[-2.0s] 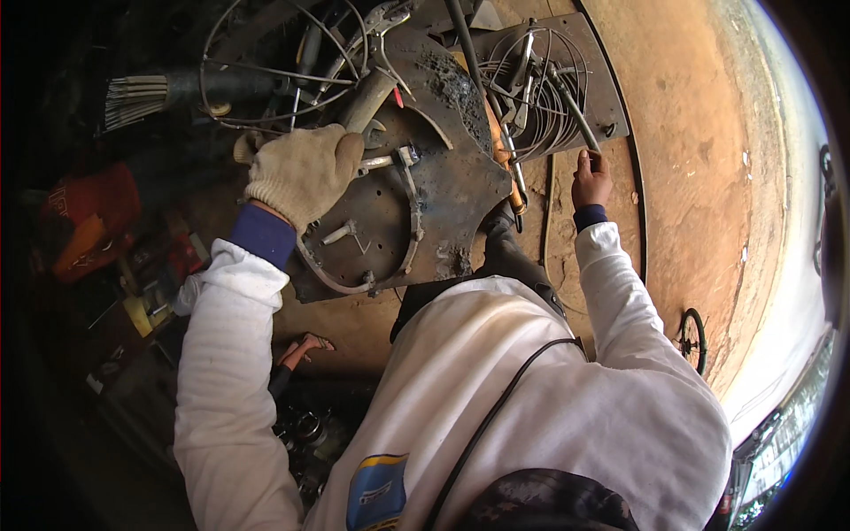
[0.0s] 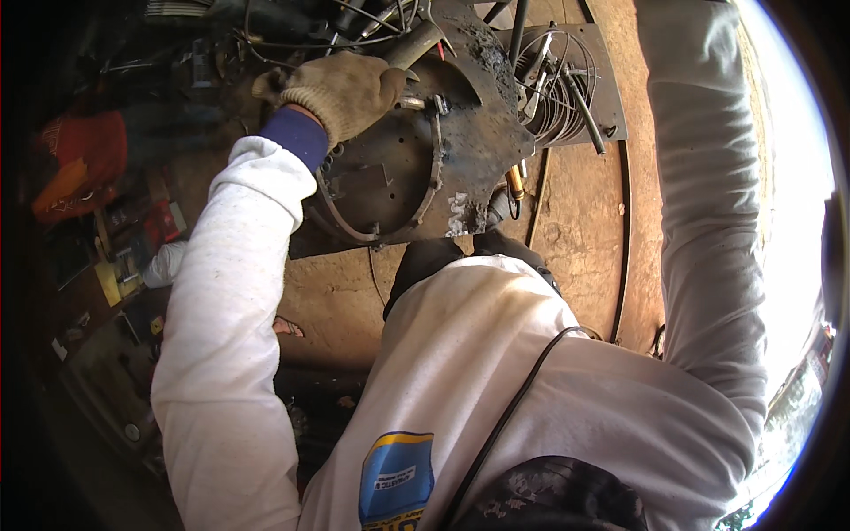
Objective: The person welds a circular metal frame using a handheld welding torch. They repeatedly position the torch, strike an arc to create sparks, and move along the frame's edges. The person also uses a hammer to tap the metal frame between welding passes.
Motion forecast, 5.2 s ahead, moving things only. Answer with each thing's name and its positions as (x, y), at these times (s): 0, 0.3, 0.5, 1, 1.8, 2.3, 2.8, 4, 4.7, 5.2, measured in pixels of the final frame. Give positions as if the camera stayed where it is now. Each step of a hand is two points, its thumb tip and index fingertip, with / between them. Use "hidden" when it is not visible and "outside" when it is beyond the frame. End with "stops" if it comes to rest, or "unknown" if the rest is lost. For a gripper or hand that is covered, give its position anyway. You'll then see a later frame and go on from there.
welding electrode holder: hidden (747, 39) (743, 144) (601, 344) (487, 294) (464, 288) (449, 271) (456, 290) stops
left hand: (385, 83)/(377, 82) (381, 86)/(376, 81) (376, 86)/(373, 78) (396, 63)/(403, 52) (383, 65)/(386, 56) (406, 71)/(398, 60) (398, 73)/(386, 63) (403, 64)/(393, 49) (402, 67)/(389, 55) (399, 70)/(390, 55)

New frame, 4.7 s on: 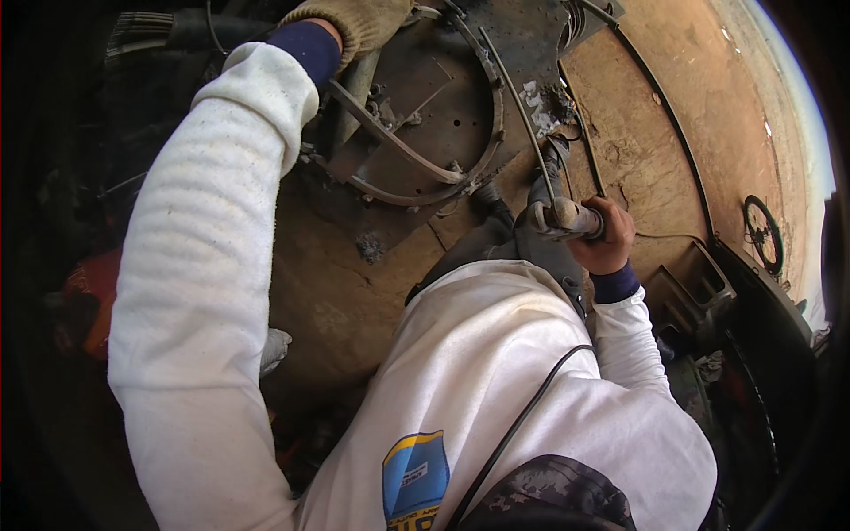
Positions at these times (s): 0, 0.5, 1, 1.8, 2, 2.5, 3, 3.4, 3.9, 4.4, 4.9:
welding electrode holder: (564, 219) (565, 215) (672, 124) hidden hidden hidden hidden hidden hidden hidden hidden
metal-handled hammer: (595, 11) (595, 11) (595, 11) (595, 11) (595, 11) (595, 11) outside outside outside (591, 0) (601, 20)
left hand: (392, 2)/(373, 4) (391, 6)/(373, 4) (382, 10)/(383, 2) (400, 15)/(389, 27) (410, 7)/(397, 15) (381, 24)/(372, 31) (378, 25)/(371, 30) (379, 33)/(373, 28) (381, 26)/(373, 32) (382, 25)/(374, 26) (373, 27)/(372, 25)
right hand: (569, 227)/(586, 201) (570, 225)/(586, 202) (647, 160)/(657, 124) unknown

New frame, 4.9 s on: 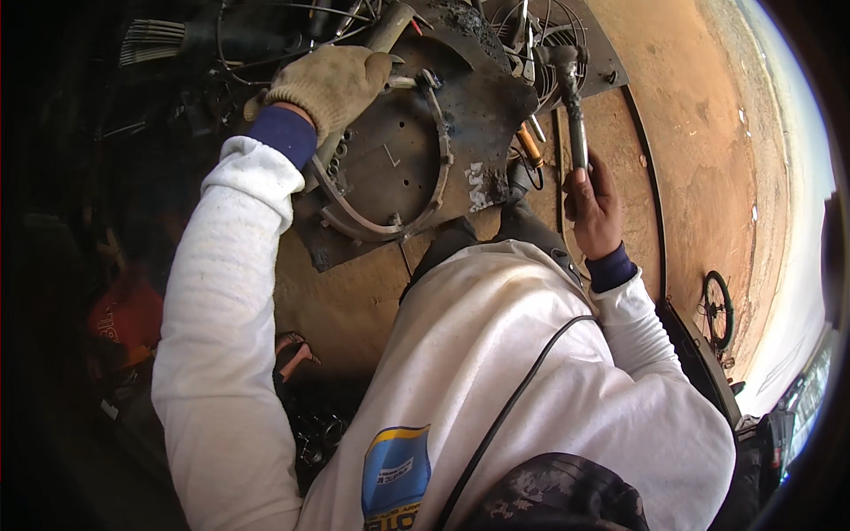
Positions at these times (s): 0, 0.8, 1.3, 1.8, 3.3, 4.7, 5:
metal-handled hammer: (574, 113) (425, 200) (482, 152) (557, 153) (479, 149) (537, 75) (540, 71)
left hand: (362, 71)/(363, 66) (380, 59)/(379, 50) (381, 56)/(379, 48) (391, 58)/(377, 55) (387, 55)/(371, 56) (360, 86)/(359, 80) (370, 79)/(363, 77)
right hand: (578, 172)/(574, 149) (447, 244)/(452, 201) (491, 212)/(511, 172) (541, 203)/(569, 167) (488, 214)/(508, 174) (548, 102)/(553, 97) (560, 90)/(567, 87)

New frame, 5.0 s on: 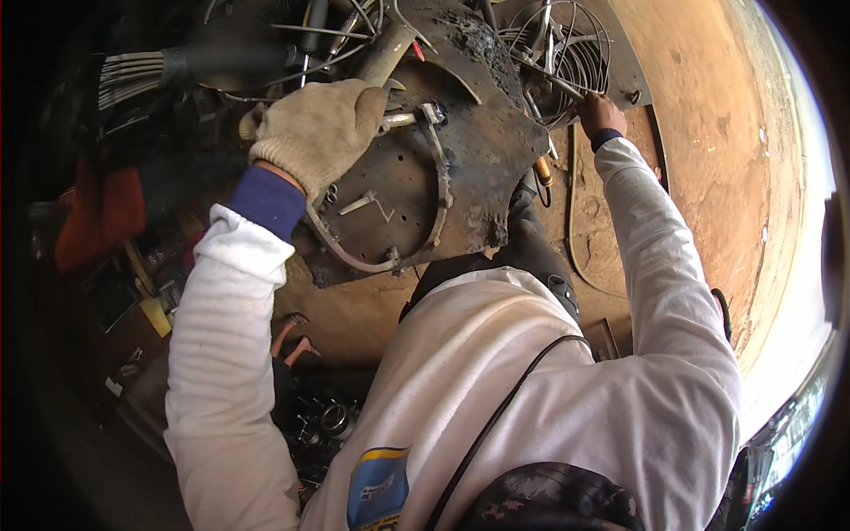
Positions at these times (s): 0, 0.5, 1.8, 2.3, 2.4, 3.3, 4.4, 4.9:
welding electrode holder: hidden hidden hidden (619, 306) (598, 321) (525, 268) (524, 275) (515, 268)
metal-handled hammer: (558, 82) (578, 110) stops
left hand: (365, 111)/(358, 107) (364, 102)/(358, 102) (383, 85)/(383, 73) (369, 86)/(369, 66) (372, 87)/(372, 66) (365, 86)/(367, 72) (368, 80)/(375, 68) (372, 79)/(372, 69)
right hand: (578, 104)/(586, 99) (617, 91)/(627, 88) unknown

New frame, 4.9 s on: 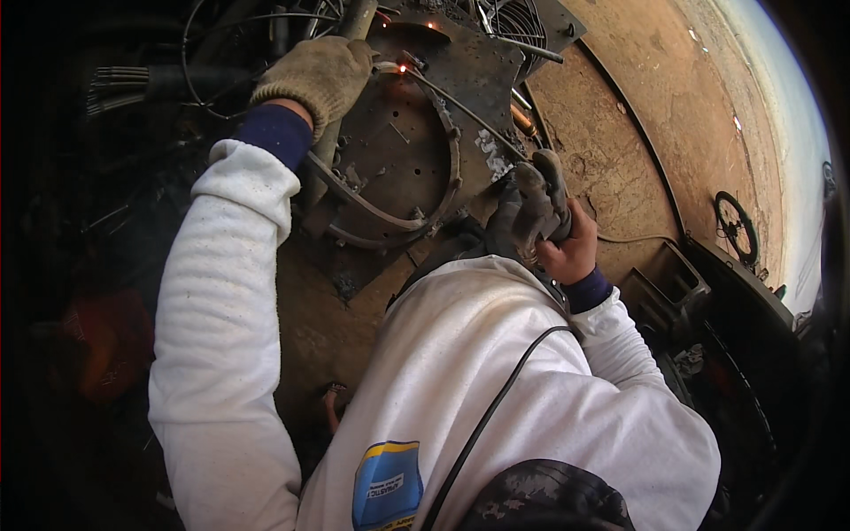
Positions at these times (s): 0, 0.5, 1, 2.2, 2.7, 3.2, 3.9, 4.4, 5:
welding electrode holder: (541, 199) (536, 193) (552, 202) (535, 192) (548, 201) (535, 197) (533, 195) (565, 200) (572, 194)
right hand: (535, 234)/(545, 205) (536, 231)/(542, 203) (538, 234)/(549, 207) (533, 228)/(541, 199) (535, 233)/(546, 203) (531, 230)/(541, 200) (531, 227)/(540, 198) (548, 225)/(555, 204) (556, 224)/(562, 192)

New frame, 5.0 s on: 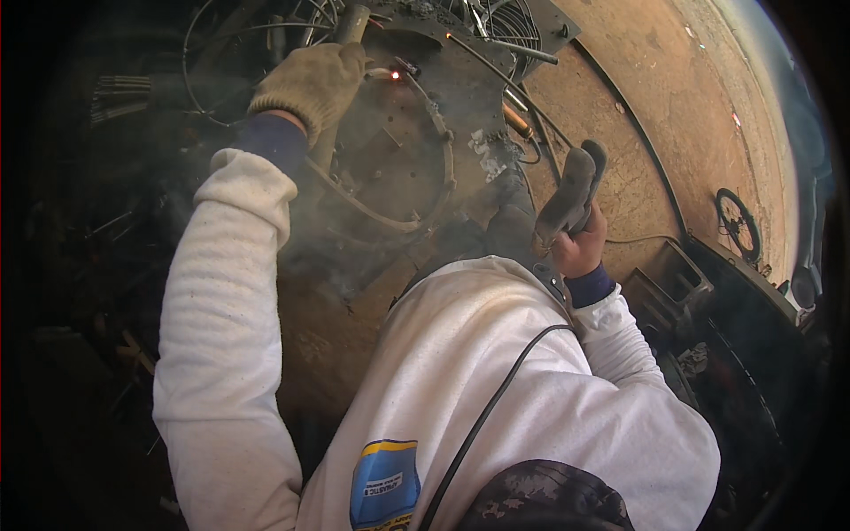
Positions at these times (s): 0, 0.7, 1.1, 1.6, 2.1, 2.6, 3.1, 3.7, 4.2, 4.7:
welding electrode holder: (570, 195) (577, 190) (585, 191) (620, 179) (652, 159) (656, 192) (655, 208) (659, 193) (654, 199) (647, 206)
left hand: (342, 65)/(340, 60) (351, 40)/(330, 58) (349, 46)/(334, 57) (331, 30)/(317, 37) (275, 307)/(260, 292) (399, 309)/(400, 310) (431, 310)/(433, 313) (457, 320)/(456, 318) (453, 305)/(454, 306) (453, 321)/(459, 312)
right hand: (554, 226)/(560, 193) (560, 225)/(565, 191) (569, 221)/(573, 191) (600, 210)/(606, 178) (631, 179)/(636, 161) (630, 213)/(639, 194) (634, 229)/(638, 215) (641, 214)/(644, 201) (638, 221)/(639, 207) (640, 227)/(636, 212)

